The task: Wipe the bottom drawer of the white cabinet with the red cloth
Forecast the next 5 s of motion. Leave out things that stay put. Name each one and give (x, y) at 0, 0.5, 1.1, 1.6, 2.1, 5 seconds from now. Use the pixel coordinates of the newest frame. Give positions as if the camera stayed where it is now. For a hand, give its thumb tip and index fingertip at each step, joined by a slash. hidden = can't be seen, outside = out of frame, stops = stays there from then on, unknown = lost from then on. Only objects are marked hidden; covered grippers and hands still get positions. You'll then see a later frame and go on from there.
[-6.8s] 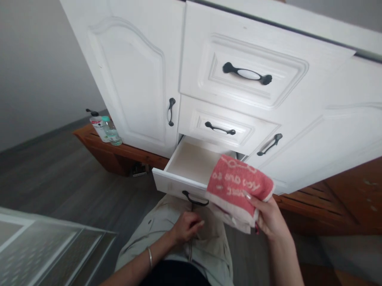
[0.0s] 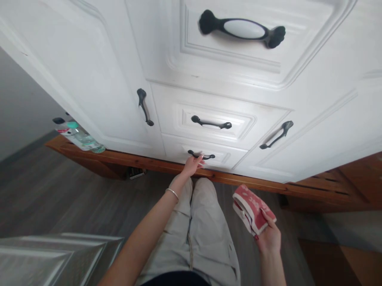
red patterned cloth: (253, 210) (242, 157) (170, 147) (212, 167) (228, 154) (192, 210)
left hand: (205, 154)/(204, 162) (187, 175)/(190, 184) (184, 191)/(187, 193) (187, 188)/(187, 195) (188, 190)/(189, 194) unknown
right hand: (262, 211)/(255, 206) (239, 154)/(238, 154) (169, 153)/(166, 151) (210, 169)/(208, 164) (228, 162)/(223, 157) (196, 209)/(196, 199)

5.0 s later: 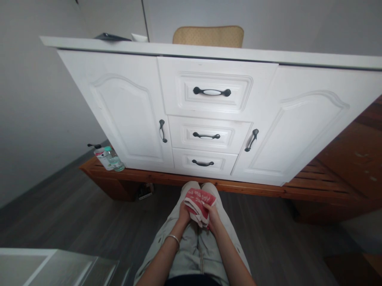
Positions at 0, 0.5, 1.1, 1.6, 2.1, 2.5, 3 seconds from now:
red patterned cloth: (199, 205) (199, 205) (196, 208) (199, 209) (184, 210) (206, 243) (230, 181)
white drawer with black handle: (204, 163) (204, 163) (203, 163) (203, 163) (202, 178) (202, 188) (201, 186)
right hand: (201, 203)/(201, 197) (201, 203)/(201, 198) (199, 206)/(198, 196) (198, 206)/(199, 196) (200, 205)/(197, 199) (204, 240)/(201, 220) (231, 184)/(227, 177)

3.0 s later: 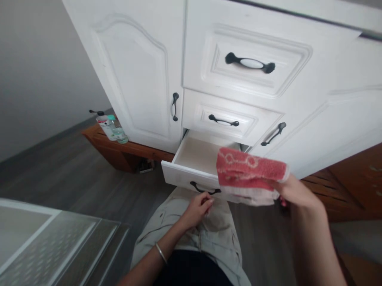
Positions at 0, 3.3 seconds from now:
red patterned cloth: (251, 176) (221, 181)
left hand: (214, 201)/(210, 208) (225, 213)/(235, 215)
right hand: (253, 180)/(247, 172) (232, 183)/(231, 186)

